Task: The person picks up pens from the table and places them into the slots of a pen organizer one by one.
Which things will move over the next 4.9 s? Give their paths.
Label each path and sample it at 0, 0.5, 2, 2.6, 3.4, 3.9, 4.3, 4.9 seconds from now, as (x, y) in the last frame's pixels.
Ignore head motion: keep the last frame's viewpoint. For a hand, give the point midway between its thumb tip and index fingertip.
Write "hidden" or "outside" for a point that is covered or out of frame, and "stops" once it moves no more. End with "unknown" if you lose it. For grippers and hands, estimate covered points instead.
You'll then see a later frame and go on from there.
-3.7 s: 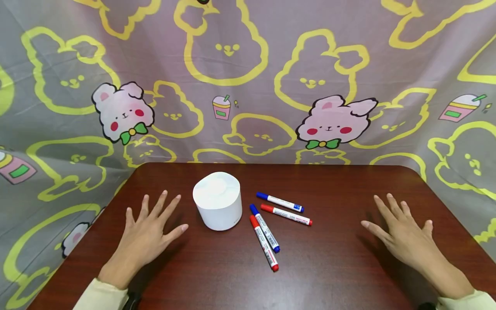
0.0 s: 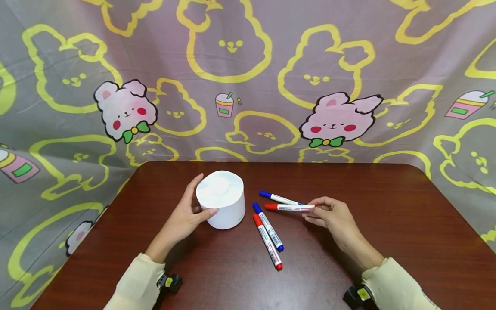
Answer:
red-capped white marker: (291, 208) (292, 204) (266, 179) (251, 179) (243, 186) (242, 187) stops
right hand: (308, 208) (306, 201) (286, 166) (267, 165) (253, 170) (248, 171) (244, 175) (241, 179)

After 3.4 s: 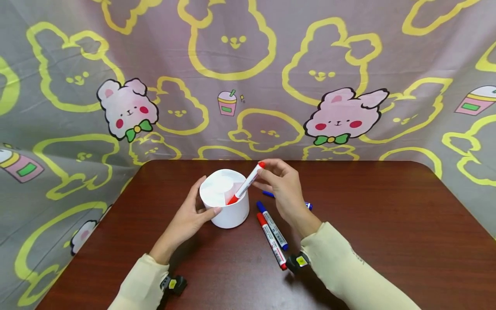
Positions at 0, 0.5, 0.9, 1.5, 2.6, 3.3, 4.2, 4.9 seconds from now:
red-capped white marker: (246, 184) (246, 185) (246, 183) (241, 183) (234, 171) stops
blue-capped white marker: (271, 195) (271, 195) (271, 195) (271, 195) (271, 195) (271, 195) (271, 195) (287, 197)
right hand: (257, 168) (252, 169) (247, 173) (245, 178) (259, 178) (290, 182) (303, 194) (300, 204)

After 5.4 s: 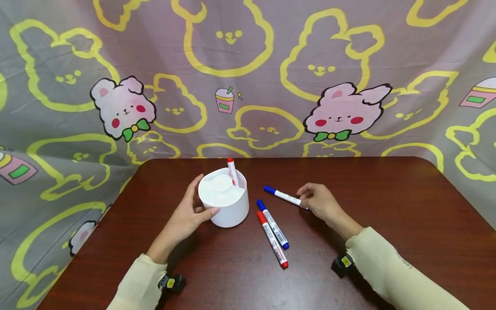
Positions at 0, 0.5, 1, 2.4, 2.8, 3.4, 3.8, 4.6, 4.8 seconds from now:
blue-capped white marker: (287, 197) (289, 192) (290, 189) (282, 173) (281, 170) (267, 168) (252, 175) (244, 179) (242, 181)
right hand: (300, 202) (301, 194) (303, 186) (300, 165) (299, 158) (285, 153) (264, 157) (246, 161) (244, 165)

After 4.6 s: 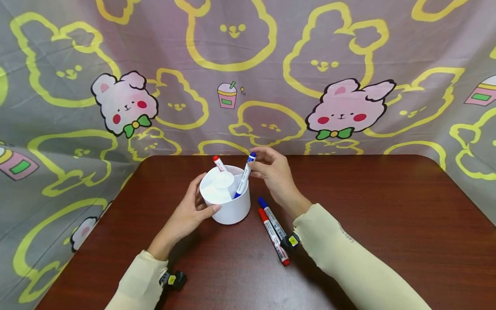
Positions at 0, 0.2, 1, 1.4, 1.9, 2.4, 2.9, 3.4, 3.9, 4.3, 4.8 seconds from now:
blue-capped white marker: (274, 221) (274, 221) (274, 221) (274, 221) (274, 221) (274, 221) (274, 221) (274, 222) (275, 218) (274, 214) (281, 206)
right hand: (248, 158) (245, 162) (242, 169) (248, 172) (263, 182) (274, 203) (276, 221) (278, 227) (285, 226) (286, 224) (291, 208)

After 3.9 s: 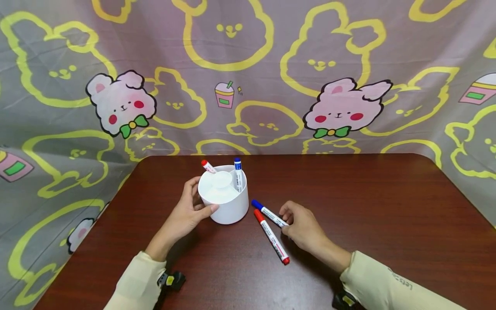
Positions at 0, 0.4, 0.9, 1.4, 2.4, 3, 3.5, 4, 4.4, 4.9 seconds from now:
blue-capped white marker: (273, 217) (272, 213) (279, 205) (283, 195) (281, 174) (264, 170) (254, 170) (246, 174) (243, 176) (241, 178)
right hand: (283, 225) (284, 223) (289, 207) (292, 192) (295, 165) (279, 160) (264, 156) (254, 156) (246, 163) (242, 170)

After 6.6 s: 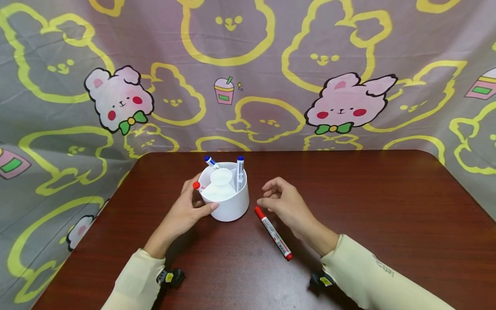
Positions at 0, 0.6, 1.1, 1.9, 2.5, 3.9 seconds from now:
red-capped white marker: (274, 232) (274, 232) (273, 232) (274, 224) (282, 212) (273, 176)
right hand: (261, 197) (274, 230) (276, 237) (285, 228) (290, 207) (287, 166)

